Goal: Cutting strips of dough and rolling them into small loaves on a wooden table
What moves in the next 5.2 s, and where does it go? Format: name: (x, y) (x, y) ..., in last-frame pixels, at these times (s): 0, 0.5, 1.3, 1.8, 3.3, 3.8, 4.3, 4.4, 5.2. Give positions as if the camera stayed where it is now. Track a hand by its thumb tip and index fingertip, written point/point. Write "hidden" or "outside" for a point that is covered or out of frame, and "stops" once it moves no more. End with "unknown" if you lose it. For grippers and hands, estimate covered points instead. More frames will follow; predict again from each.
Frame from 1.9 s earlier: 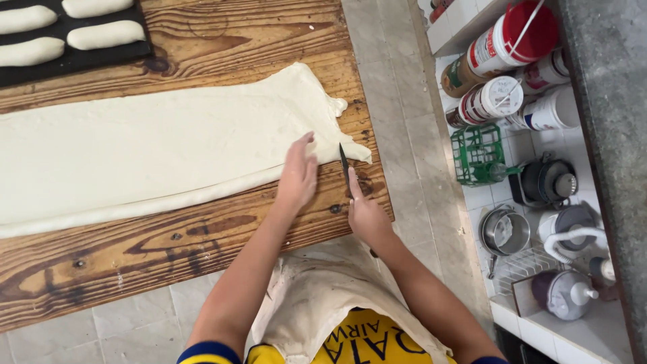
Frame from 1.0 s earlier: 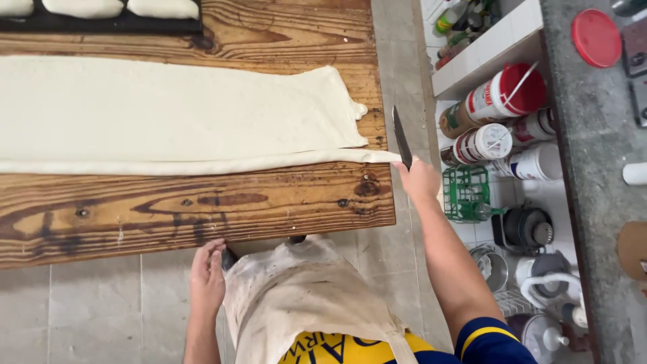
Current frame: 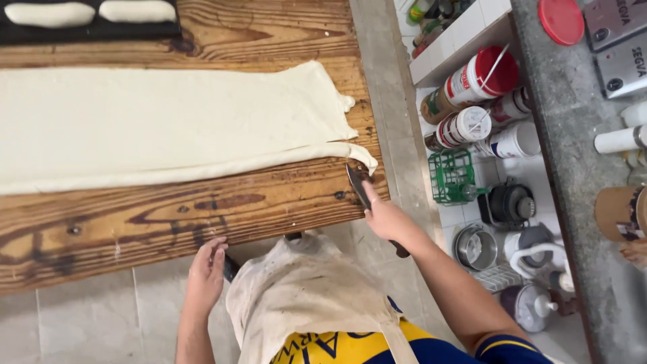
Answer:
dark-handled kitchen knife: (368, 203) (402, 154) (189, 250) (29, 274) outside outside stops
long rolled strip of dough: (162, 175) (162, 175) (162, 175) (162, 175) (162, 175) (162, 175) outside outside outside
small ragged dough scrap: (366, 159) (384, 155) outside outside outside hidden hidden hidden hidden
left hand: (220, 253)/(225, 243) (230, 254)/(235, 240) outside outside outside outside outside outside outside
right hand: (366, 210)/(369, 177) (386, 163)/(398, 173) (155, 281)/(164, 281) outside outside outside outside outside outside

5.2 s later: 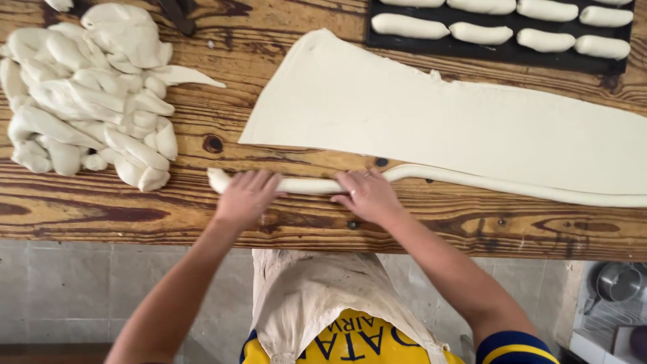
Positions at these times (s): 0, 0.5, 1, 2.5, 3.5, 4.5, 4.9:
long rolled strip of dough: (455, 177) (434, 181) (405, 193) (413, 214) (420, 218) (414, 174) (431, 173)
left hand: (283, 196)/(277, 179) (337, 222)/(337, 192) (401, 230)/(393, 203) (553, 243)/(544, 221) (553, 239)/(564, 226) (470, 299)/(451, 294) (384, 311)/(369, 302)
right hand: (335, 195)/(339, 177) (390, 205)/(395, 192) (448, 212)/(450, 201) (608, 241)/(607, 224) outside (579, 233)/(580, 212) (495, 241)/(497, 216)

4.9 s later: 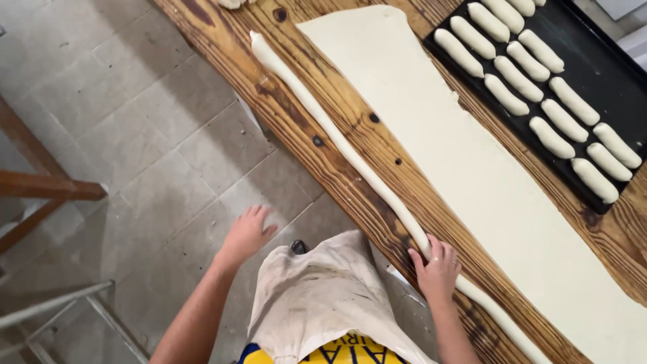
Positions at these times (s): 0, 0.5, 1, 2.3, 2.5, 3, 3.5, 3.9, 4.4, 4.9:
long rolled strip of dough: (404, 215) (388, 189) (371, 159) (374, 135) (383, 168) (385, 187) (371, 183) (415, 207) (424, 227) (448, 236)
left hand: (278, 226)/(274, 212) (287, 82)/(293, 57) (234, 53)/(244, 40) (253, 56)/(272, 38) (249, 68)/(263, 47) (330, 168)/(347, 148) (328, 167)/(340, 150) (365, 178)/(367, 157) (430, 263)/(443, 247) (482, 314)/(501, 287)
right hand: (413, 252)/(429, 238) (353, 176)/(369, 165) (309, 128)/(317, 118) (297, 106)/(316, 90) (338, 149)/(359, 136) (371, 200)/(384, 182) (413, 235)/(426, 218) (463, 268)/(478, 255) (505, 324)/(516, 307) (516, 338)/(526, 315)

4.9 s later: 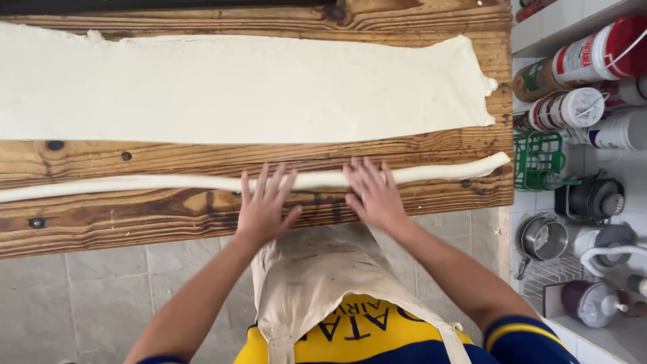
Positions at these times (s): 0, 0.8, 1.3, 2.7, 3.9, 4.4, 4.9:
long rolled strip of dough: (207, 182) (235, 190) (290, 183) (319, 179) (224, 185) (210, 171) (195, 193)
left hand: (303, 207)/(297, 171) (323, 206)/(317, 178) (371, 194)/(373, 173) (460, 213)/(460, 185) (320, 186)/(317, 164) (281, 136)/(260, 105) (130, 218)/(129, 186)
right hand: (345, 194)/(345, 164) (407, 184)/(413, 164) (461, 194)/(466, 175) (487, 202)/(487, 174) (447, 178)/(448, 154) (344, 161)/(349, 134) (266, 214)/(264, 183)

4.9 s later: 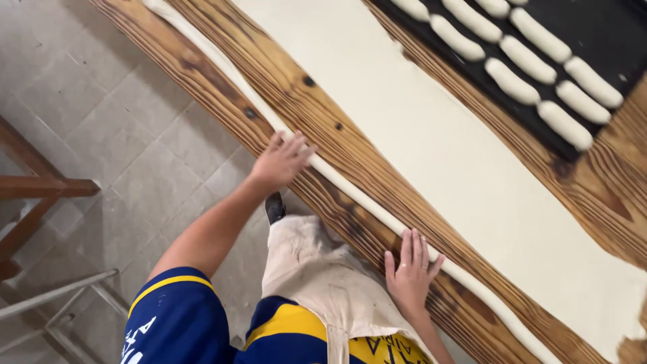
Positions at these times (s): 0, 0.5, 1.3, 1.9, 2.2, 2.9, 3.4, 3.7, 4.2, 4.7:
long rolled strip of dough: (354, 192) (339, 177) (325, 180) (321, 168) (306, 146) (278, 118) (278, 122) (285, 126) (279, 122) (280, 125)
small tapered dough loaf: hidden hidden hidden hidden hidden hidden hidden (163, 16) (174, 2) (183, 2)
left hand: (297, 167)/(317, 147) (205, 59)/(203, 26) (156, 41)/(168, 16) (136, 3)/outside outside outside outside outside outside outside
right hand: (386, 254)/(405, 231) (273, 148)/(293, 123) (255, 134)/(277, 118) (251, 107)/(269, 99) (225, 73)/(237, 62) outside outside (185, 3)/(195, 1) outside outside

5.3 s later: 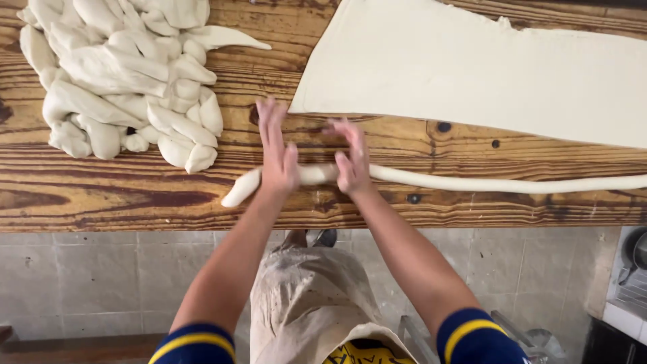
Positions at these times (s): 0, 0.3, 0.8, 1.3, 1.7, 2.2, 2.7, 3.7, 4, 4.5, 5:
long rolled strip of dough: (475, 185) (495, 185) (516, 179) (548, 188) (548, 188) (548, 188) (588, 190) (587, 188) (573, 188) (579, 191) (570, 185)
short pointed lump of dough: (242, 188) (244, 179) (242, 162) stops
small tapered dough loaf: (315, 174) (323, 168) (320, 151) (299, 183) (309, 154) (300, 186) stops
left hand: (294, 149)/(289, 107) (294, 160)/(300, 128) (303, 153)/(308, 121) (287, 195)/(296, 175) (312, 154)/(310, 121) (390, 211)/(398, 176) (511, 196)/(514, 162) (515, 182)/(507, 154) (518, 149)/(522, 115) (521, 196)/(512, 160) (517, 164)/(511, 138)
right hand: (344, 149)/(339, 121) (357, 163)/(346, 135) (347, 139)/(337, 117) (316, 192)/(307, 173) (312, 151)/(318, 118) (451, 207)/(449, 182) (586, 181)/(566, 152) (575, 177)/(548, 154) (566, 154)/(554, 125) (557, 189)/(537, 163) (579, 168)/(558, 148)

